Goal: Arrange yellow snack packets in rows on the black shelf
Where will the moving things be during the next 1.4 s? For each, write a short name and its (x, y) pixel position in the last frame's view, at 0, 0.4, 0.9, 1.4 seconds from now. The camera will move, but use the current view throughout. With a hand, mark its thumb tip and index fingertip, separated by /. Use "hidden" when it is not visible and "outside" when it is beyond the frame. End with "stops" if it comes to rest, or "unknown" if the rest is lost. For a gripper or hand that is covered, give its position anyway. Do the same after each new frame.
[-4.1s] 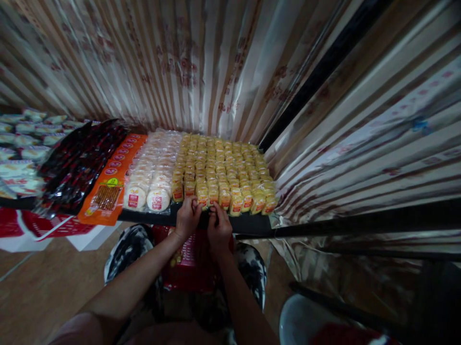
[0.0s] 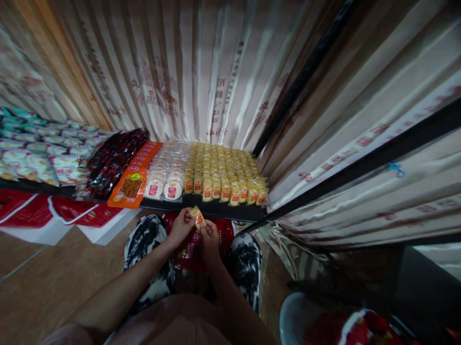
yellow snack packet: (197, 218) (195, 203) (199, 189) (199, 189)
left hand: (196, 219)/(194, 212) (193, 204)/(191, 194) (195, 191)/(194, 183) (196, 192)/(195, 188)
right hand: (201, 224)/(204, 222) (200, 215)/(200, 210) (207, 202)/(206, 193) (208, 201)/(207, 193)

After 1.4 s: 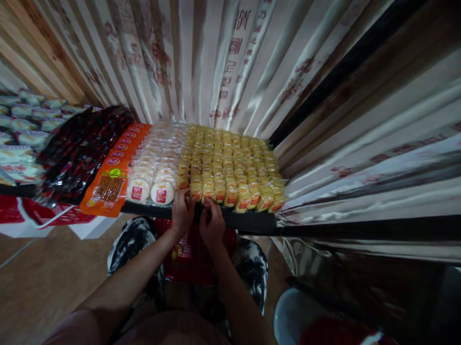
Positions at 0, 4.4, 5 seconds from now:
yellow snack packet: hidden (191, 250) (180, 216)
left hand: (192, 197)/(191, 191) (191, 238)/(191, 236) (175, 220)/(178, 207)
right hand: (207, 210)/(206, 198) (186, 257)/(190, 248) (186, 227)/(189, 213)

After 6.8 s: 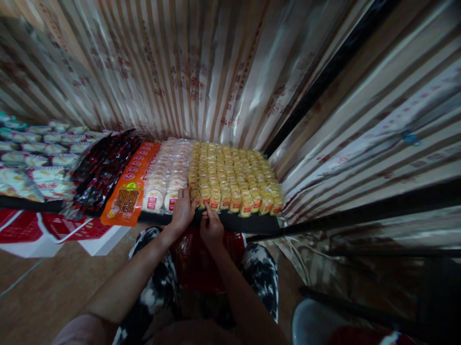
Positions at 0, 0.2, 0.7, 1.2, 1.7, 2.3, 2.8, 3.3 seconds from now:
left hand: (194, 199)/(191, 188) (195, 201)/(191, 187) (197, 219)/(201, 208) (195, 225)/(203, 209) (198, 223)/(204, 207) (195, 219)/(203, 205) stops
right hand: (206, 217)/(206, 202) (206, 220)/(202, 210) (214, 223)/(212, 205) stops

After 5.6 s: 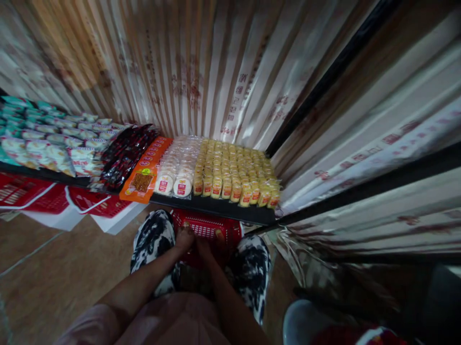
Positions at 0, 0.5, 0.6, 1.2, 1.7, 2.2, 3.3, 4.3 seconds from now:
yellow snack packet: hidden (203, 232) (205, 231) (198, 225) (198, 204) (204, 191) (200, 189) (200, 191)
left hand: (191, 237)/(194, 237) (196, 234)/(199, 230) (197, 236)/(199, 231) (192, 226)/(192, 217) (196, 205)/(196, 194) (202, 194)/(207, 186) (197, 191)/(198, 180) (194, 218)/(198, 209)

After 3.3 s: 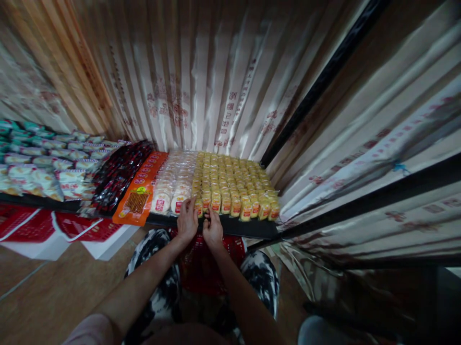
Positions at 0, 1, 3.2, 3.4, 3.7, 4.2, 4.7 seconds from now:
yellow snack packet: hidden hidden (195, 253) (197, 251) (200, 251) (199, 240) (209, 227)
left hand: (195, 209)/(195, 197) (193, 238)/(197, 228) (194, 251)/(194, 241) (196, 251)/(194, 237) (199, 249)/(198, 236) (201, 242)/(200, 233) (207, 227)/(212, 219)
right hand: (207, 221)/(206, 205) (206, 251)/(200, 248) (195, 255)/(195, 255) unknown

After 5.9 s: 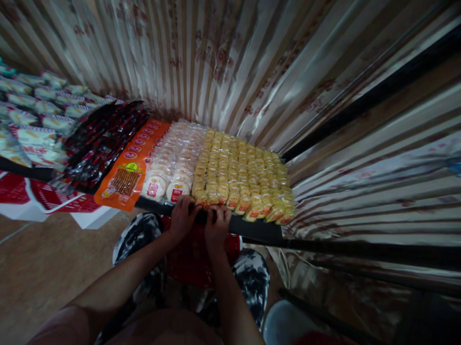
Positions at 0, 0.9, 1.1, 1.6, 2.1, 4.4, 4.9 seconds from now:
right hand: (213, 210)/(209, 209) (216, 212)/(211, 209) (216, 215)/(211, 208) (219, 221)/(211, 209) (217, 221)/(215, 205) unknown

